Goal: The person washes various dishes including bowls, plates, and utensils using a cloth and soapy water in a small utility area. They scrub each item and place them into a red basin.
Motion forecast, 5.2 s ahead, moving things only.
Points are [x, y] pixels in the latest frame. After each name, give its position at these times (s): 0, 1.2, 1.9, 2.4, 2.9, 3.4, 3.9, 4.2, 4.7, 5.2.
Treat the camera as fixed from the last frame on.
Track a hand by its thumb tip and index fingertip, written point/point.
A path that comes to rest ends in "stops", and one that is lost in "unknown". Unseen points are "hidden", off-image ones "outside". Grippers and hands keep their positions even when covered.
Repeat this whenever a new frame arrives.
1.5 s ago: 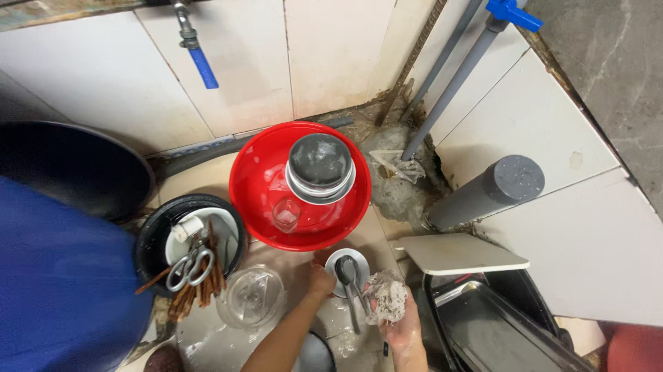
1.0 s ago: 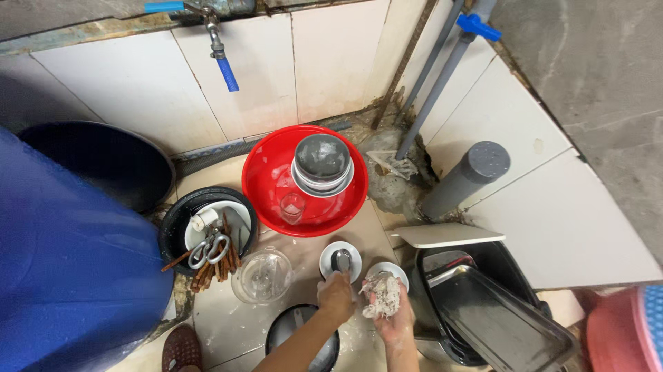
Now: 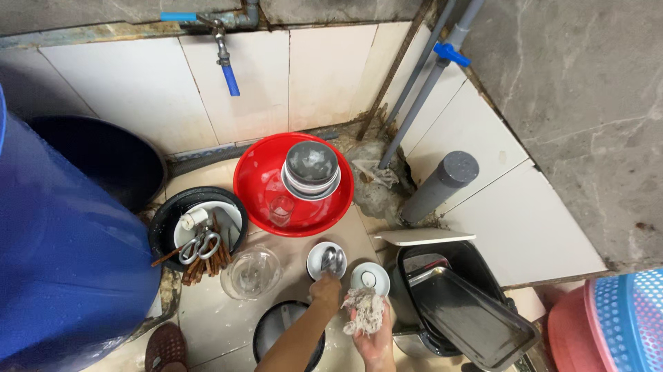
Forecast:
white soapy dishcloth: [364, 311] [334, 297] [335, 299] [310, 322] [314, 304] [308, 329] [326, 242] [322, 210] [358, 273] [329, 290]
metal spoon: [328, 262] [313, 313] [314, 323] [310, 318] [306, 312] [302, 307] [324, 201] [316, 180] [312, 166] [312, 166]
metal spoon: [337, 262] [337, 262] [337, 262] [337, 262] [337, 262] [337, 262] [337, 262] [337, 262] [329, 269] [317, 302]
left hand: [338, 284]/[332, 271] [323, 310]/[330, 310] [321, 327]/[320, 323] [293, 316]/[293, 317] [306, 318]/[306, 324] [305, 270]/[307, 274] [297, 259]/[304, 251] [308, 255]/[315, 253] [339, 293]/[334, 284] [322, 308]/[327, 305]
right hand: [382, 296]/[363, 290] [330, 288]/[350, 283] [324, 295]/[330, 286] [306, 325]/[301, 309] [314, 298]/[303, 301] [306, 314]/[304, 314] [326, 223]/[325, 236] [321, 187]/[317, 198] [361, 253]/[353, 256] [323, 287]/[337, 279]

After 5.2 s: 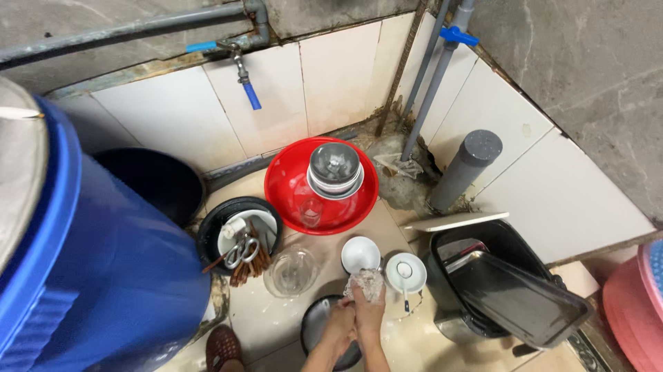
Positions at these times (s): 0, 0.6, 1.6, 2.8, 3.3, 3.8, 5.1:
white soapy dishcloth: [366, 284] [359, 292] [360, 298] [362, 286] [367, 281] [366, 287] [385, 225]
metal spoon: [355, 295] [336, 320] [326, 317] hidden [343, 319] [350, 292] [335, 167]
metal spoon: hidden hidden hidden hidden hidden [332, 288] [366, 281]
left hand: [361, 302]/[366, 298] [349, 314]/[355, 312] [329, 312]/[327, 313] [343, 307]/[347, 313] [344, 309]/[346, 313] [341, 286]/[338, 280] [378, 281]/[379, 278]
right hand: [360, 281]/[372, 272] [346, 291]/[354, 281] [349, 301]/[352, 293] [356, 284]/[359, 277] [360, 277]/[360, 285] [358, 288]/[355, 286] [384, 216]/[377, 217]

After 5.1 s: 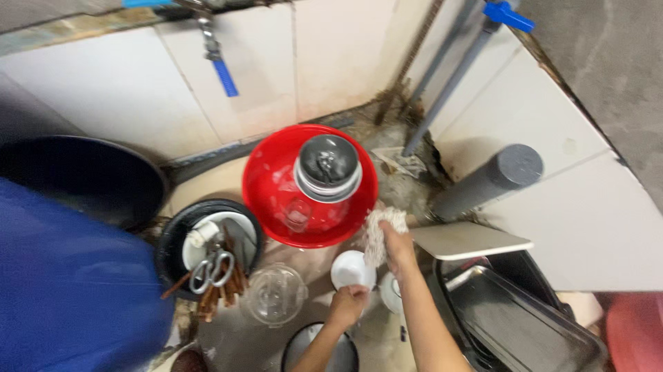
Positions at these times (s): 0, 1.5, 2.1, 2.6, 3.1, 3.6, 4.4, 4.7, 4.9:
white soapy dishcloth: [381, 231] [329, 336] [336, 329] [329, 338] [343, 318] [359, 313] [343, 342] [336, 324] [335, 317]
metal spoon: [355, 289] [306, 322] [319, 350] [325, 343] [331, 336] [334, 355] [327, 308] [327, 275] [323, 214]
left hand: [369, 291]/[370, 286] [305, 331]/[315, 333] [327, 343]/[327, 352] [303, 350]/[308, 347] [340, 337]/[344, 345] [332, 351]/[337, 369] [328, 277]/[333, 273] [335, 280]/[341, 279] [323, 222]/[333, 220]
right hand: [380, 222]/[373, 221] [325, 332]/[334, 307] [331, 325]/[343, 296] [329, 346]/[319, 328] [352, 305]/[356, 294] [358, 294]/[379, 289] [334, 339]/[332, 333] [328, 317]/[326, 309] [347, 297]/[339, 292]

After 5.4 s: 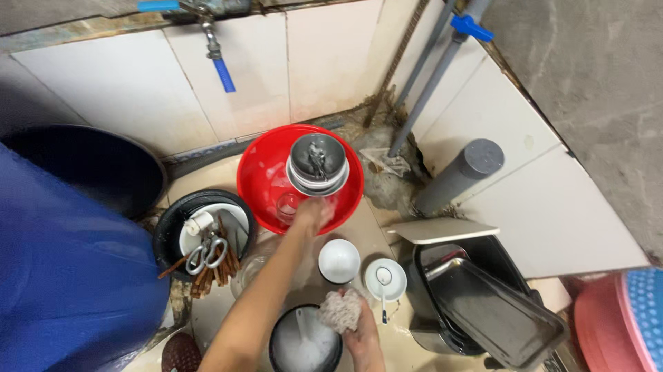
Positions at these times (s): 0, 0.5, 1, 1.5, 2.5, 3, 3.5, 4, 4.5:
white soapy dishcloth: [341, 310] [400, 325] [373, 293] [329, 302] [343, 309] [357, 313] [357, 301] [358, 298] [349, 305]
white plastic spoon: [383, 286] [383, 285] [348, 314] [313, 330] [323, 338] [321, 312] [333, 318] [338, 323] [332, 330]
left hand: [327, 194]/[330, 190] [399, 293]/[410, 298] [339, 327]/[348, 339] [318, 316]/[325, 320] [329, 328]/[338, 339] [327, 315]/[336, 311] [336, 316]/[341, 322] [339, 323]/[344, 331] [333, 324]/[335, 340]
right hand: [357, 293]/[346, 290] [419, 316]/[410, 310] [387, 285]/[382, 276] [326, 305]/[335, 279] [342, 316]/[344, 291] [353, 314]/[353, 295] [367, 285]/[351, 279] [352, 298]/[355, 283] [341, 309]/[346, 285]

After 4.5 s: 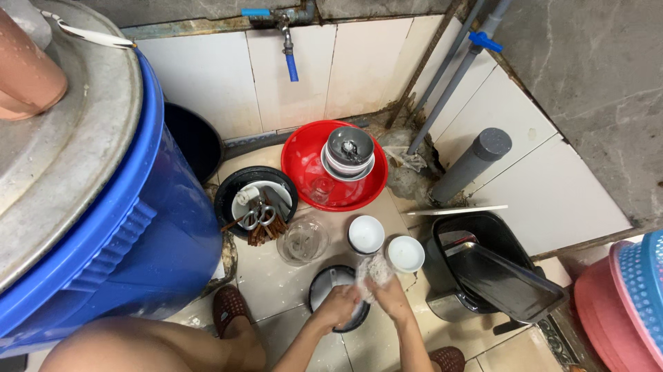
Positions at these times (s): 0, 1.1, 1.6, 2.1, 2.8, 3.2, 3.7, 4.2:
white soapy dishcloth: [373, 274] [357, 288] [363, 245] [369, 210] [365, 207] [357, 248] [351, 239] [375, 255]
white plastic spoon: [362, 285] [336, 243] [348, 202] [353, 166] [348, 148] stops
grey-handled kitchen scissors: [259, 213] [259, 213] [259, 213] [259, 213] [259, 208] [261, 213] [335, 261] [358, 301]
left hand: [360, 286]/[361, 301] [334, 224]/[338, 230] [348, 199]/[346, 193] [358, 173]/[358, 171] [282, 225]/[257, 208] [271, 221]/[257, 215] [323, 266]/[331, 249] [364, 298]/[368, 301]
right hand: [366, 277]/[370, 257] [350, 287]/[347, 281] [355, 246]/[358, 240] [365, 203]/[365, 206] [365, 195]/[359, 196] [359, 235]/[353, 236] [365, 226]/[344, 224] [380, 244]/[374, 242]

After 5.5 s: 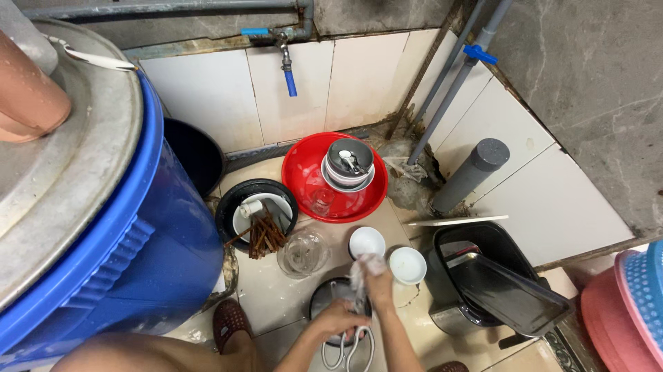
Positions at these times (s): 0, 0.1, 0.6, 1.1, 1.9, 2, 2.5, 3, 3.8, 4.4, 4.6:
white soapy dishcloth: [366, 271] [387, 259] [370, 273] [353, 295] [354, 285] [360, 280] [360, 271] [389, 268] [400, 198] [416, 206] [395, 214]
grey-handled kitchen scissors: [354, 324] [359, 326] [360, 317] [341, 302] [338, 289] [342, 291] [345, 273] [362, 239] [377, 187] stops
left hand: [373, 324]/[368, 324] [375, 330]/[371, 331] [378, 319]/[373, 319] [339, 268]/[365, 277] [341, 268]/[348, 275] [341, 268]/[348, 279] [356, 271]/[358, 260] [369, 227]/[370, 228] [361, 235]/[367, 235] [355, 230]/[360, 229] [306, 226]/[310, 216]
right hand: [363, 261]/[362, 258] [383, 247]/[382, 250] [371, 263]/[369, 258] [350, 292]/[349, 280] [351, 285]/[355, 282] [361, 278]/[357, 279] [363, 264]/[360, 266] [387, 266]/[398, 258] [390, 197]/[396, 193] [410, 201]/[420, 198] [391, 211]/[395, 208]

